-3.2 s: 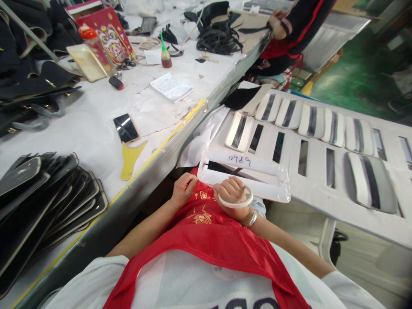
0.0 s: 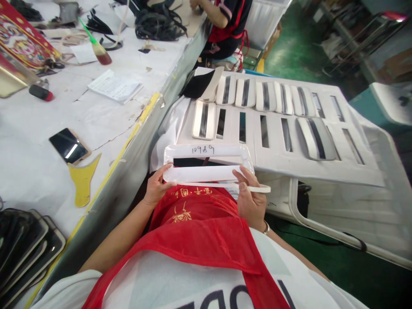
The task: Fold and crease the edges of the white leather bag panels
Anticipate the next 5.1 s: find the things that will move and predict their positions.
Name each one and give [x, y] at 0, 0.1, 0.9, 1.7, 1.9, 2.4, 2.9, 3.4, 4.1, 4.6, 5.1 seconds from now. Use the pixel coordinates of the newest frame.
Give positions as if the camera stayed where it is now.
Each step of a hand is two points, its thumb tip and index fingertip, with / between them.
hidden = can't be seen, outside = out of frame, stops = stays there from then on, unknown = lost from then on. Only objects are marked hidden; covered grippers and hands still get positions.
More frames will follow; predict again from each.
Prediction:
roll of thin white tape: [252, 192] [263, 194] [256, 190] [254, 190] [253, 189] [254, 190] [254, 189] [254, 188] [260, 190] [281, 188] [280, 182]
white slotted panel with handwritten number: [208, 163] [209, 163] [210, 165] [211, 165] [210, 164] [213, 163] [211, 163] [210, 163] [212, 164] [216, 163] [223, 166]
left hand: [176, 183]/[171, 166] [176, 183]/[171, 166] [176, 182]/[170, 166] [177, 183]/[172, 167] [176, 182]/[170, 166] [181, 179]/[171, 161] [215, 176]/[212, 157] [238, 162]/[239, 154] [233, 180]/[238, 165] [231, 181]/[239, 168] [233, 183]/[237, 170]

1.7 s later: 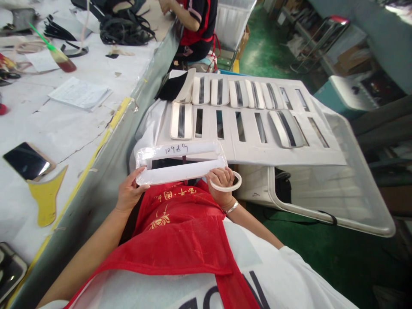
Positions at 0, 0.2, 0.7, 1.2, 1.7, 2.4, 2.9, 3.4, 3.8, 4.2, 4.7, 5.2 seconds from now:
roll of thin white tape: [226, 181] [224, 180] [225, 181] [226, 180] [225, 179] [230, 180] [248, 176] [249, 170] [246, 168] [245, 166] [243, 163] [245, 163]
white slotted panel with handwritten number: [181, 162] [180, 161] [184, 160] [182, 161] [182, 161] [183, 162] [184, 160] [187, 162] stops
left hand: [148, 184]/[143, 170] [148, 184]/[142, 168] [153, 180]/[142, 164] [187, 173]/[182, 154] [208, 157]/[210, 149] [206, 174]/[211, 160] [204, 176]/[211, 162] [206, 178]/[210, 164] [206, 176]/[210, 164] [223, 171]/[225, 154] [229, 163]/[229, 148] [221, 174]/[224, 155]
right hand: [207, 177]/[206, 176] [207, 177]/[205, 177] [207, 176]/[205, 176] [208, 176]/[206, 176] [209, 176]/[207, 177] [212, 177]/[211, 172] [234, 176]/[236, 164] [234, 171]/[233, 167] [232, 170]/[231, 164] [231, 169]/[230, 162] [232, 167]/[230, 159] [233, 167]/[233, 157]

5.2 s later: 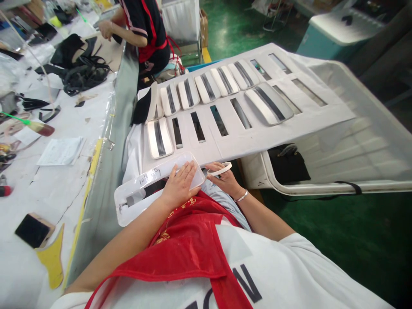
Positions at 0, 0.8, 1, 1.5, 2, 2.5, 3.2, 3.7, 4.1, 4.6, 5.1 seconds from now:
roll of thin white tape: [218, 168] [217, 161] [214, 160] [210, 157] [216, 157] [211, 157] [207, 155] [206, 149] [198, 143] [193, 143] [183, 140]
white slotted panel with handwritten number: [160, 187] [161, 186] [161, 185] [162, 184] [164, 184] [163, 184] [162, 185] [161, 184] [162, 181] stops
left hand: [199, 187]/[197, 167] [200, 187]/[200, 168] [200, 186]/[199, 169] [213, 184]/[198, 168] [212, 180]/[199, 166] [208, 173]/[199, 166] [203, 171]/[199, 168] [204, 171]/[199, 168] [190, 158]/[187, 146] [189, 142]/[196, 131] [186, 134]/[192, 133]
right hand: [207, 177]/[204, 167] [207, 171]/[203, 159] [204, 170]/[201, 157] [202, 169]/[196, 156] [207, 167]/[202, 160] [202, 167]/[196, 159] [202, 167]/[192, 153] [205, 149]/[200, 151] [202, 147]/[197, 146] [195, 147]/[191, 146] [189, 144]/[187, 144]

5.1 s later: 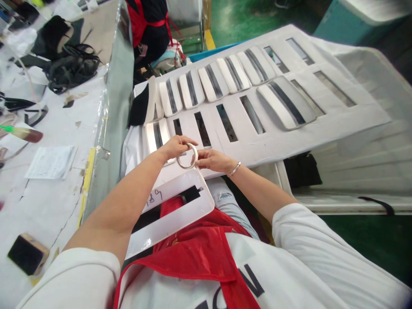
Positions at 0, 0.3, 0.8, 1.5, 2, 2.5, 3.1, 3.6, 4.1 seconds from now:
roll of thin white tape: [187, 155] [185, 156] [184, 155] [175, 158] [166, 164] [156, 171] [127, 191] [117, 202] [103, 215]
white slotted panel with handwritten number: [165, 210] [165, 210] [165, 210] [165, 210] [161, 211] [156, 214] [153, 216] [148, 219] [149, 217]
left hand: [191, 148]/[197, 146] [190, 149]/[197, 146] [190, 149]/[196, 146] [180, 152]/[187, 151] [171, 160]/[178, 159] [161, 168]/[170, 168] [135, 188]/[145, 185] [125, 197]/[136, 194] [108, 213]/[127, 203]
right hand: [195, 165]/[192, 162] [193, 165]/[191, 163] [194, 164]/[191, 163] [191, 166]/[187, 161] [194, 169]/[192, 170] [198, 166]/[191, 170] [198, 164]/[189, 172] [193, 162]/[189, 173] [186, 162]/[187, 174]

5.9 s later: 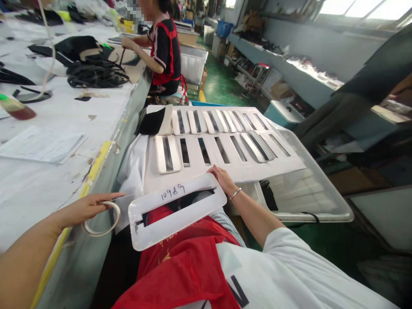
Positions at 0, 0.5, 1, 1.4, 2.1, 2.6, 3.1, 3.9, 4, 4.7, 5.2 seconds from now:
roll of thin white tape: [102, 218] [99, 225] [99, 226] [99, 224] [99, 228] [99, 228] [100, 228] [103, 234] [103, 236] [106, 242] [104, 247]
white slotted panel with handwritten number: [178, 207] [179, 207] [185, 202] [189, 199] [189, 199] [189, 200] [189, 198] [185, 202] [183, 203] [181, 204] [185, 200]
left hand: [115, 206]/[125, 195] [113, 202]/[122, 201] [112, 206]/[121, 202] stops
right hand: [214, 165]/[208, 175] [214, 164]/[208, 174] [212, 165]/[207, 174] [211, 164]/[206, 174] [212, 164]/[206, 173] [211, 164]/[207, 174] [211, 164]/[206, 173] [212, 165]/[207, 174] [212, 165]/[208, 175] [202, 177]/[200, 180] [175, 190]/[171, 185]

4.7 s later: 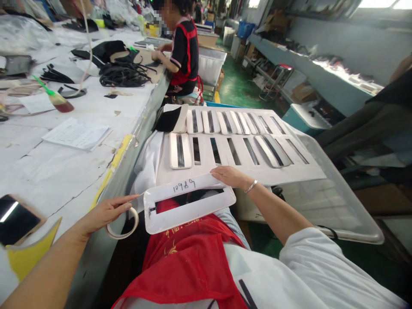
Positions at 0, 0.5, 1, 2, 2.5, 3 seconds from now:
roll of thin white tape: [122, 222] [121, 226] [123, 239] [132, 259] [139, 265] [135, 271]
left hand: [130, 206]/[139, 197] [130, 207]/[139, 196] [134, 216]/[141, 199] [141, 234]/[142, 207] [148, 241]/[143, 212] [139, 239]/[136, 217]
right hand: [212, 174]/[210, 177] [186, 184]/[182, 179] [161, 192]/[158, 186] [154, 194]/[144, 191] [152, 199]/[144, 192] [163, 246]/[164, 244]

